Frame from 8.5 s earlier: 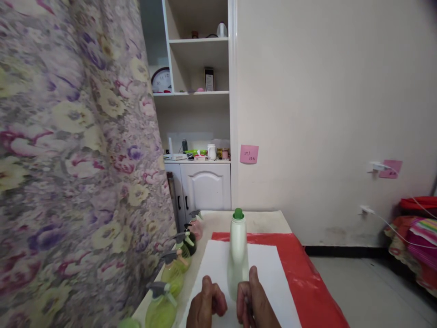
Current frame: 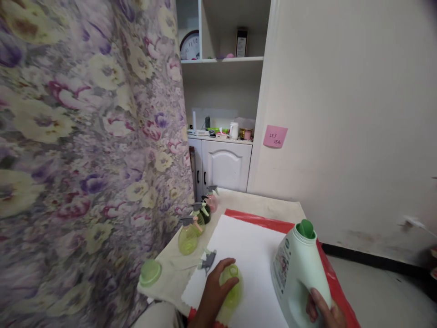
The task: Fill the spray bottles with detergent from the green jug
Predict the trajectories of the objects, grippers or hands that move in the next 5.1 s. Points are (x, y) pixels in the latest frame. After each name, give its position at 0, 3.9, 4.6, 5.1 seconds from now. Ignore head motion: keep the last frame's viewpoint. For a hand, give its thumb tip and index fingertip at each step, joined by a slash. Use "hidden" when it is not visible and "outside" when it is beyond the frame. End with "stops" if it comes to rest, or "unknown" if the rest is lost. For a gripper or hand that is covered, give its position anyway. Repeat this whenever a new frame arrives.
translucent yellow-green spray bottle: (231, 286) (233, 278) stops
left hand: (235, 279)/(235, 261) (242, 271)/(245, 260) stops

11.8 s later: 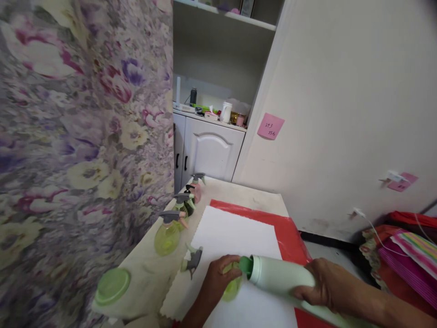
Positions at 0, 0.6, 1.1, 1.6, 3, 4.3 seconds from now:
pale green detergent jug: (279, 277) (279, 277) (279, 277) (279, 276) (280, 280) (267, 239)
translucent yellow-green spray bottle: (231, 282) (231, 282) (231, 281) (231, 281) (230, 282) (232, 273)
right hand: (296, 291)/(312, 295) (297, 291)/(313, 297) (295, 291)/(311, 293) (297, 290)/(310, 292) (297, 293)/(312, 301) (288, 241)/(284, 260)

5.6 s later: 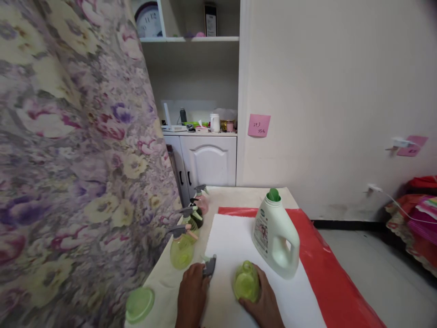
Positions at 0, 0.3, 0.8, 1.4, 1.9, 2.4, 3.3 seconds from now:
gray and green spray trigger head: (208, 267) (209, 268) (211, 266) (216, 244) (214, 235) (230, 248) (239, 257)
left hand: (203, 278)/(207, 268) (198, 281)/(205, 268) (199, 280)/(207, 268) (220, 260)/(215, 245) (228, 246)/(222, 234) (241, 254)/(234, 245) (247, 268)/(244, 257)

